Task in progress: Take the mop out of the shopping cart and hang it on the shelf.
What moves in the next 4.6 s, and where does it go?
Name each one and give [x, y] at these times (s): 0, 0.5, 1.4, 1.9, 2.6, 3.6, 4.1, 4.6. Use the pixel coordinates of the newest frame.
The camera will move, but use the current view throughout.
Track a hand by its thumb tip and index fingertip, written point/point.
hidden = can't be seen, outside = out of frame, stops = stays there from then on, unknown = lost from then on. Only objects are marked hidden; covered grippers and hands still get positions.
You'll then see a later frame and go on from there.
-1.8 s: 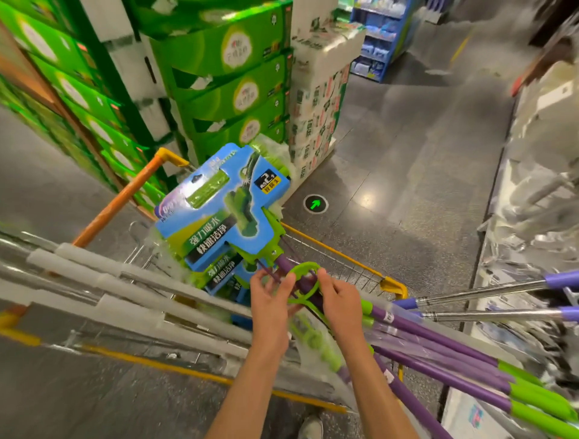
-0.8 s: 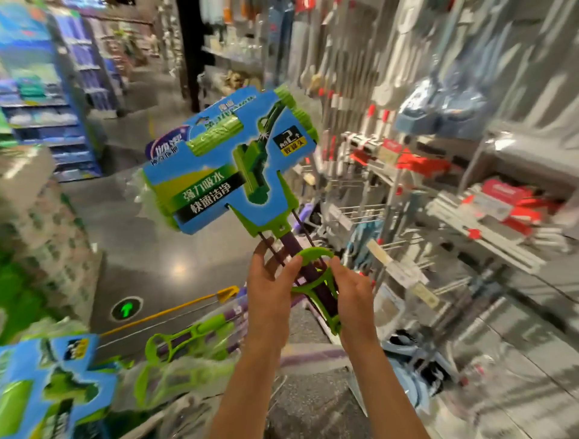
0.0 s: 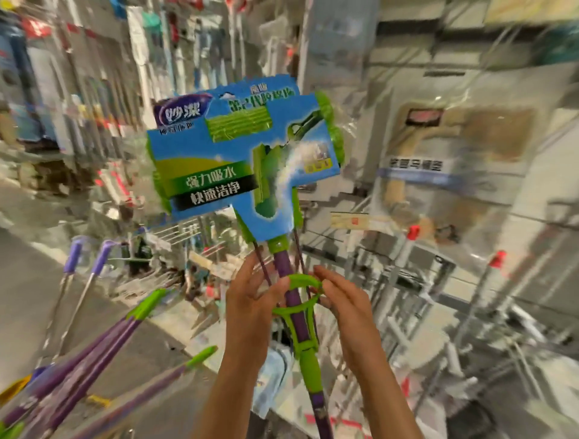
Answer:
green and purple sponge mop with blue card: [264, 181] [368, 186] [543, 158] [515, 187] [460, 161] [465, 146] [464, 153] [465, 161]
left hand: [290, 281]/[274, 247] [365, 313]/[352, 268] [498, 320]/[445, 246] [494, 321]/[452, 265] [433, 258]/[413, 222] [430, 177]/[436, 188] [445, 173]/[435, 180] [439, 160]/[432, 168]
right hand: [317, 282]/[311, 269] [387, 292]/[390, 271] [520, 329]/[534, 291] [508, 325]/[529, 290] [462, 192]/[464, 195] [464, 184]/[472, 184] [500, 163]/[490, 164] [489, 166]/[487, 170]

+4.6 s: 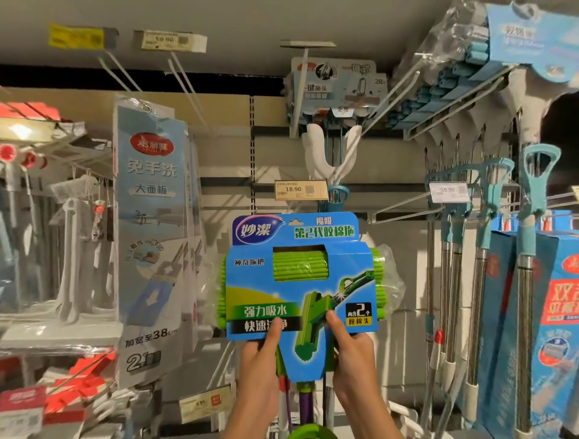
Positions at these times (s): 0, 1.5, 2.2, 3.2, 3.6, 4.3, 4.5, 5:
green and purple sponge mop with blue card: [304, 312] [302, 285] [296, 279] [302, 278] [302, 276] [307, 276] [305, 275] [300, 275]
left hand: [281, 321]/[279, 322] [282, 289]/[281, 292] [282, 280]/[279, 291] [289, 281]/[289, 284] [290, 277]/[287, 283] [298, 282]/[300, 286] [295, 283]/[299, 286] [287, 279]/[288, 290]
right hand: [323, 315]/[324, 314] [322, 284]/[322, 285] [312, 277]/[313, 279] [317, 274]/[318, 274] [320, 270]/[319, 271] [325, 272]/[324, 273] [321, 273]/[321, 271] [315, 274]/[315, 271]

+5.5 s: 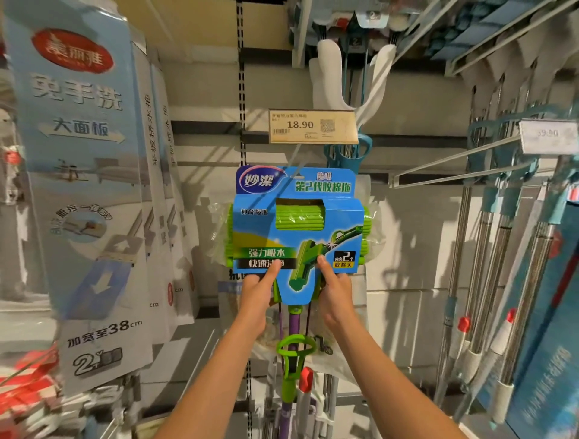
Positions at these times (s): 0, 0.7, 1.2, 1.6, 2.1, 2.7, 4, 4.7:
green and purple sponge mop with blue card: [297, 255] [296, 262] [315, 269] [306, 287] stops
left hand: [277, 261]/[276, 272] [280, 268]/[279, 273] [315, 280]/[295, 260] [410, 404]/[346, 308] unknown
right hand: [317, 260]/[316, 254] [317, 274]/[313, 276] [362, 280]/[354, 268] [470, 363]/[450, 312] unknown

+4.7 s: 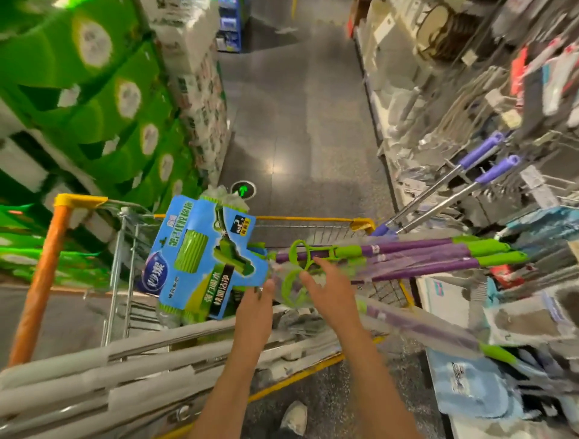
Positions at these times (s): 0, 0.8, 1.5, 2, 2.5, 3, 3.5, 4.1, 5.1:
plastic-wrapped green and purple sponge mop with blue card: [222, 258] [221, 259] [250, 191] [431, 162] hidden hidden hidden hidden hidden
left hand: [271, 279]/[265, 285] [283, 284]/[286, 283] [316, 254]/[311, 246] [464, 350]/[455, 308] unknown
right hand: [300, 271]/[313, 257] [297, 268]/[307, 291] [343, 241]/[352, 276] [532, 375]/[479, 388] unknown

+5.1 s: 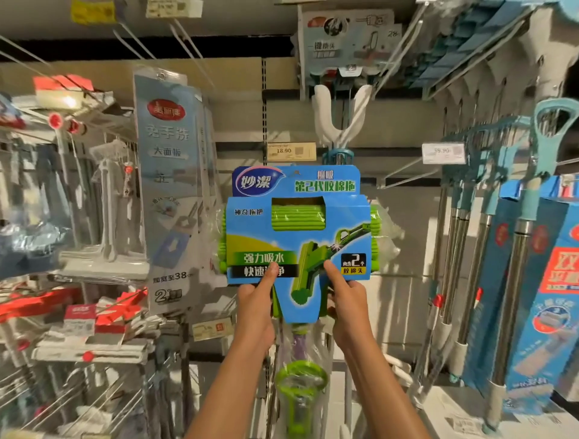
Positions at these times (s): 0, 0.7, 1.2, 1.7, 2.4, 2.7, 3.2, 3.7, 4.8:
plastic-wrapped green and purple sponge mop with blue card: [299, 258] [289, 243] [283, 235] [283, 235] [288, 238] [291, 235] [298, 233] [298, 232] [290, 237]
left hand: [276, 264]/[267, 274] [270, 249]/[270, 251] [265, 238]/[264, 238] [265, 237]/[262, 238] [270, 241]/[269, 247] [275, 238]/[275, 244] [285, 241]/[284, 246] [288, 239]/[286, 250] [277, 244]/[271, 250]
right hand: [323, 265]/[319, 273] [311, 249]/[308, 255] [306, 238]/[307, 244] [308, 238]/[308, 248] [310, 242]/[311, 251] [312, 238]/[314, 245] [318, 235]/[320, 244] [319, 237]/[319, 242] [308, 246]/[306, 250]

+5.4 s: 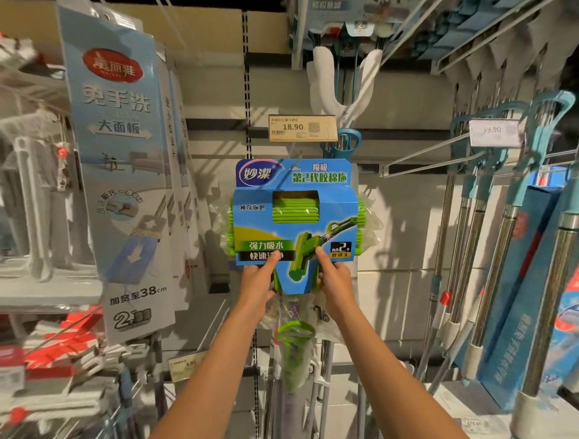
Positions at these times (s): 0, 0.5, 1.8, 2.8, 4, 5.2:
left hand: [279, 252]/[276, 255] [299, 275]/[287, 264] unknown
right hand: [315, 250]/[312, 258] [331, 270]/[330, 265] unknown

